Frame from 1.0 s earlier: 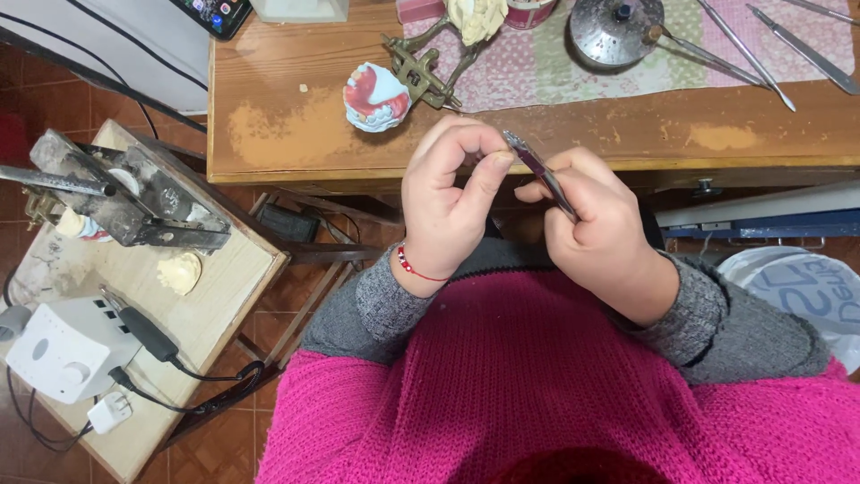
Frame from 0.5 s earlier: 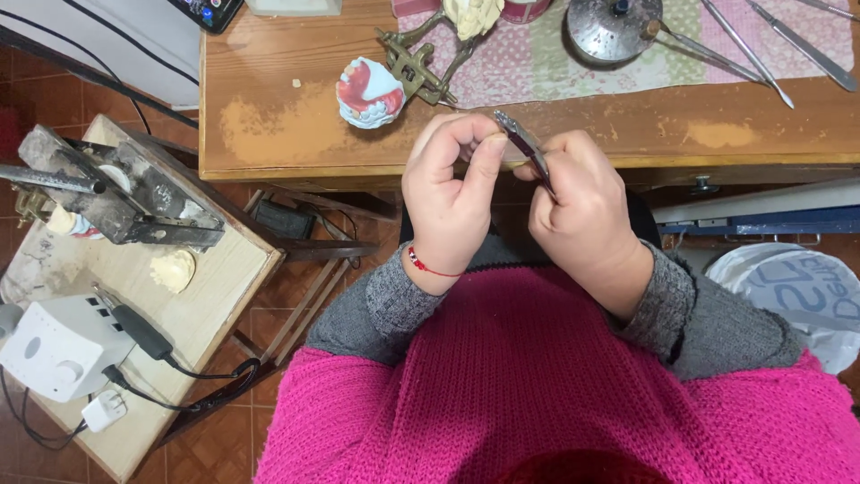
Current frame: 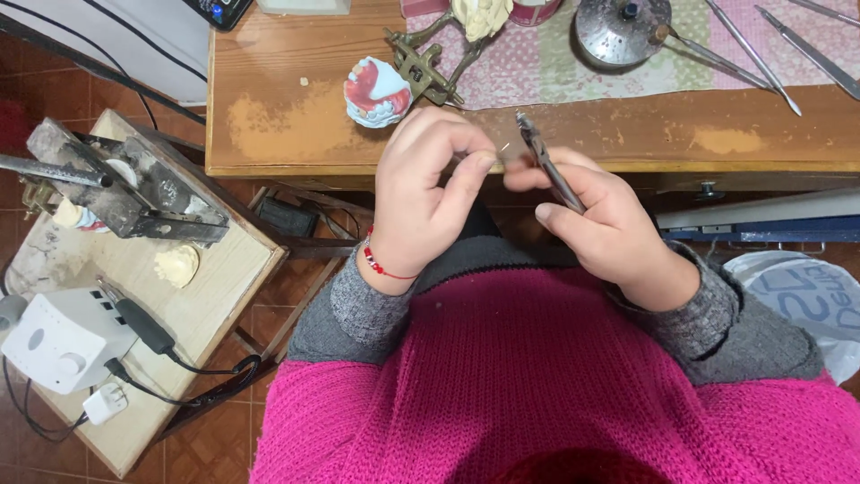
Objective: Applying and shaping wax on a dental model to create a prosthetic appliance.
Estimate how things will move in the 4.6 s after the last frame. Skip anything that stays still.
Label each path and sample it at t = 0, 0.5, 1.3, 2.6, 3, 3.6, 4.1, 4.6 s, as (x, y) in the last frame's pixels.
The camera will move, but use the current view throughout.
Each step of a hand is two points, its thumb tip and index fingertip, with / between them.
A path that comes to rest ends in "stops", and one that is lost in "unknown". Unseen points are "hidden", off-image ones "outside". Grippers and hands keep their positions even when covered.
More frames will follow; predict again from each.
metal pliers: (547, 161) (546, 209) (552, 223) (551, 225) (546, 231) (559, 251) (571, 245) (727, 115)
small bent wire clasp: (501, 151) (524, 191) (537, 220) (529, 221) (527, 224) (535, 242) (534, 238) (527, 194)
left hand: (488, 156)/(480, 152) (509, 188)/(505, 192) (530, 214)/(523, 213) (545, 225)/(535, 206) (534, 227)/(527, 213) (544, 246)/(539, 235) (545, 253)/(543, 232) (514, 203)/(508, 198)
right hand: (543, 215)/(516, 193) (527, 213)/(507, 206) (513, 212)/(510, 205) (515, 219)/(521, 211) (520, 226)/(521, 228) (539, 262)/(561, 280) (545, 257)/(567, 274) (670, 180)/(660, 141)

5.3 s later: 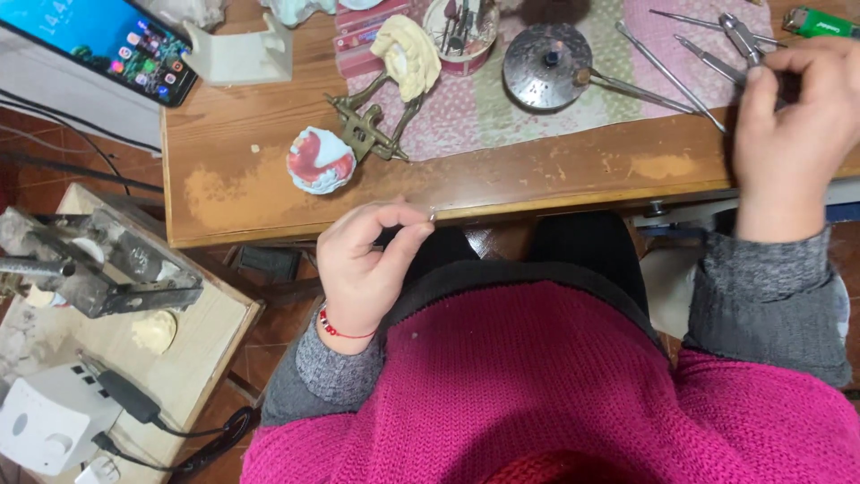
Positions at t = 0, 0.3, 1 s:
small bent wire clasp: (433, 216) (430, 228) (361, 161)
left hand: (424, 225)/(417, 220) (423, 237)/(415, 232) (347, 182)/(321, 167)
right hand: (764, 98)/(768, 93) (515, 183)/(513, 175) (373, 157)/(384, 154)

